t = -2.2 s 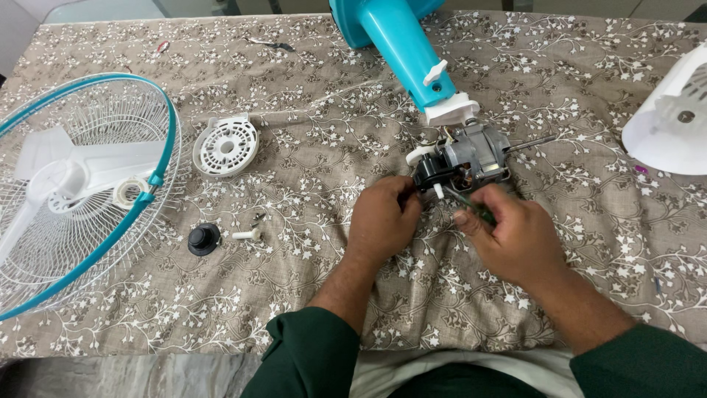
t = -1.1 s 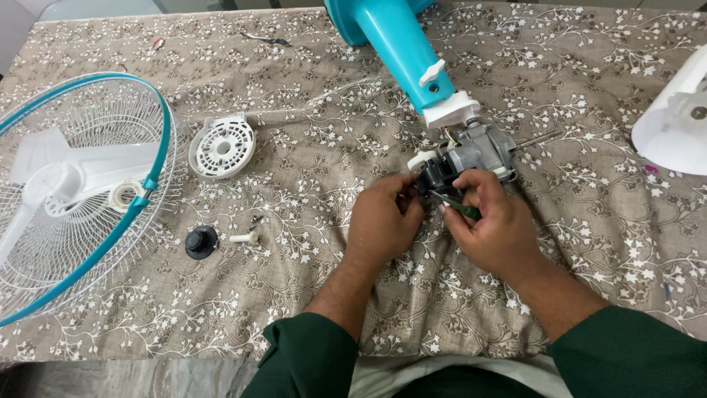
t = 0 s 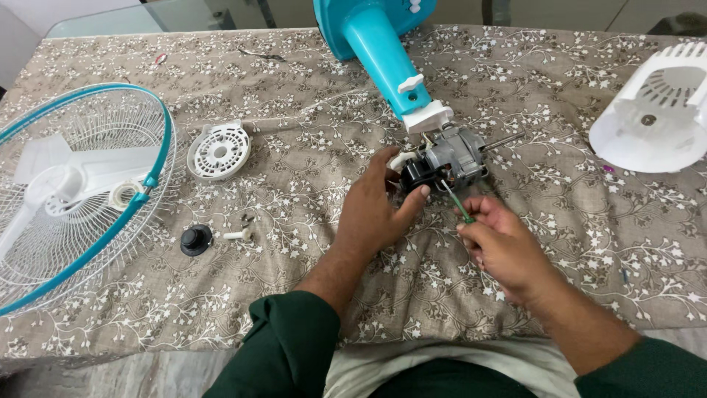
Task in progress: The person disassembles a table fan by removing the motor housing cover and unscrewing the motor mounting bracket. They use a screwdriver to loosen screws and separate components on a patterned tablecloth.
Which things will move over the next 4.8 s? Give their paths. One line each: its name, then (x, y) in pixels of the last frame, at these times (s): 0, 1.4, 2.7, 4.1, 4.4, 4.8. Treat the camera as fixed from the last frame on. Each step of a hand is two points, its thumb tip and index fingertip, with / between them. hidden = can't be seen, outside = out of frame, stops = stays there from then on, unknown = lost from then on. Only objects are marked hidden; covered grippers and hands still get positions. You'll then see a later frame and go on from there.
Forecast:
green-handled screwdriver: (462, 209) (430, 219) (500, 166) (465, 192) (464, 202) (457, 219)
left hand: (426, 193)/(396, 154) (432, 184)/(409, 149) (402, 152)/(414, 168) (422, 113)/(430, 67) (446, 190)/(445, 99) (455, 214)/(444, 117)
right hand: (461, 227)/(457, 215) (439, 228)/(422, 235) (459, 194)/(498, 173) (462, 156)/(433, 160) (468, 170)/(441, 170) (475, 175)/(445, 181)

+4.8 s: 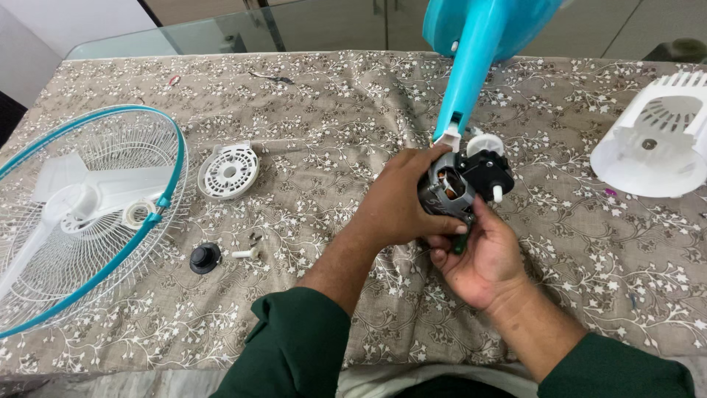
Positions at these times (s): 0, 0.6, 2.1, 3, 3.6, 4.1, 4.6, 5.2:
green-handled screwdriver: (461, 239) (455, 260) (475, 252) (478, 248) (480, 232) (481, 245) (476, 245) (485, 250)
metal fan motor on teal stand: (460, 185) (427, 189) (431, 187) (428, 187) stops
left hand: (458, 235)/(445, 141) (412, 220)/(441, 162) (457, 227)/(457, 207) (453, 205)/(465, 159) (453, 205)/(461, 162) (449, 205)/(459, 164) (452, 212)/(463, 163) (453, 214)/(461, 163)
right hand: (478, 196)/(448, 201) (455, 233)/(447, 254) (478, 261)/(461, 255) (481, 253)/(467, 252) (468, 237)/(479, 242) (484, 226)/(464, 233) (472, 223)/(469, 227) (482, 217)/(474, 230)

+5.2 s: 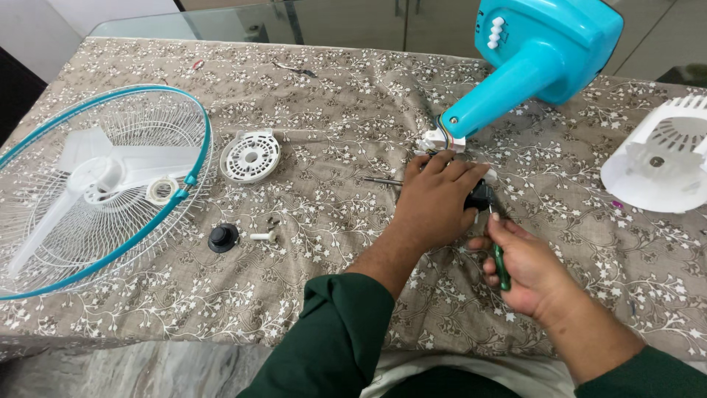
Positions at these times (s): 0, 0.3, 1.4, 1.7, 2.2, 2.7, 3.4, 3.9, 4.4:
green-handled screwdriver: (497, 250) (500, 248) (507, 261) (509, 269) (500, 249) (495, 250) stops
left hand: (470, 212)/(483, 165) (469, 212)/(483, 165) (466, 214)/(483, 168) (466, 214)/(484, 167) (466, 213)/(483, 167) (467, 213)/(483, 167) (467, 213)/(482, 166) (466, 213)/(483, 166) (474, 230)/(475, 198)
right hand: (496, 218)/(488, 230) (502, 227)/(482, 226) (497, 229)/(483, 235) (504, 251)/(481, 242) (501, 235)/(480, 233) (498, 235)/(478, 233) (501, 244)/(478, 239) (502, 245)/(479, 240) (503, 238)/(486, 237)

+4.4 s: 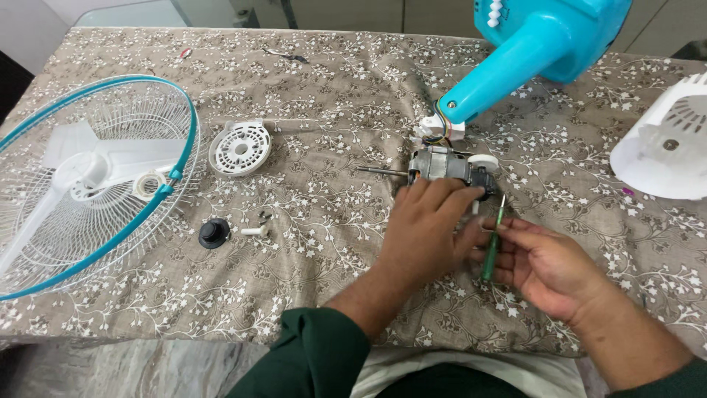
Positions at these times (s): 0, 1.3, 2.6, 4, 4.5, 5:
green-handled screwdriver: (494, 239) (468, 230) (483, 222) (492, 208) stops
left hand: (475, 220)/(477, 187) (472, 246)/(465, 236) (492, 228)/(468, 222) (497, 208)/(500, 215) (495, 205)/(504, 217) (500, 202)/(499, 219)
right hand: (507, 227)/(488, 226) (445, 156)/(446, 165) (451, 148)/(452, 164) stops

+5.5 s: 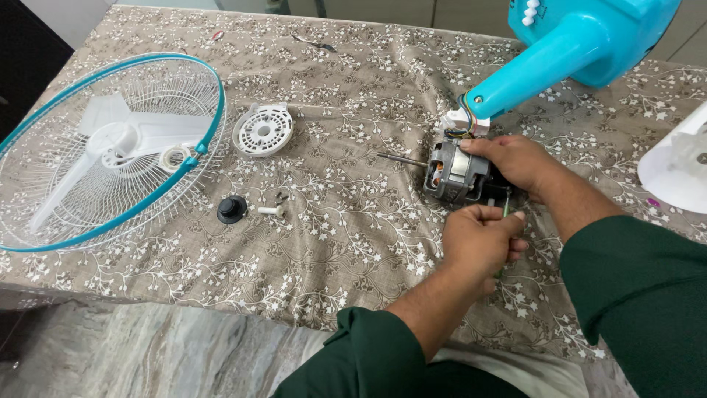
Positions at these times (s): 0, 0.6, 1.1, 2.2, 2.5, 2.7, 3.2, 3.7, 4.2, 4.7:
green-handled screwdriver: (506, 213) (506, 212) (489, 227) (498, 231) (494, 230) (491, 216) (493, 211) (502, 215) (504, 236) (508, 238)
left hand: (521, 214)/(512, 220) (514, 210)/(515, 220) (513, 213)/(507, 216) (514, 240)/(503, 233) (504, 240)/(493, 230) (486, 242)/(478, 228) (492, 221)/(478, 225) (505, 217)/(510, 226) (504, 209)/(522, 218) (502, 206)/(508, 218)
right hand: (466, 144)/(472, 165) (466, 146)/(473, 168) (468, 147)/(474, 168) (503, 163)/(488, 152) (501, 164)/(488, 155) (501, 165)/(489, 153) (502, 165)/(489, 157) (498, 169)/(488, 159) (527, 179)/(537, 165) (518, 236)/(504, 243)

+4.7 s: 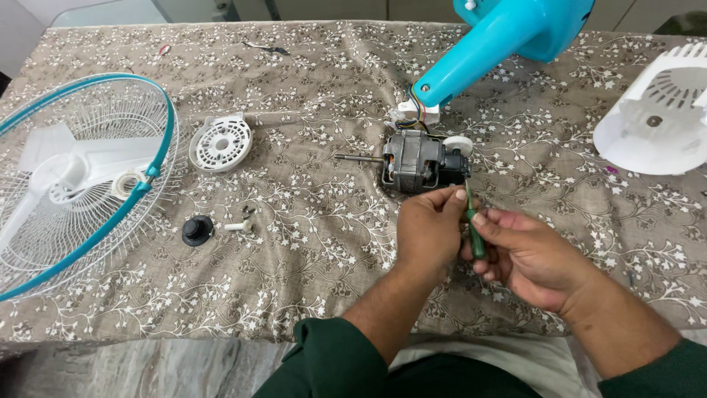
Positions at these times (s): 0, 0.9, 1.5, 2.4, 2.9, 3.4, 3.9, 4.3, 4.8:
green-handled screwdriver: (473, 221) (486, 218) (483, 219) (478, 221) (472, 230) (447, 232) (447, 236) (459, 226) (462, 231)
left hand: (463, 190)/(470, 201) (445, 190)/(478, 137) (444, 193)/(473, 151) (471, 179)/(458, 149) (474, 186)/(458, 186) (466, 184)/(456, 183) (463, 184)/(457, 181) (469, 191)/(450, 193) (471, 181)/(456, 178)
right hand: (483, 217)/(471, 226) (492, 209)/(477, 222) (486, 203)/(467, 213) (456, 210)/(480, 211) (452, 222)/(466, 216) (450, 227)/(444, 217) (455, 226)/(446, 215) (460, 221)/(460, 218) (475, 214)/(453, 211)

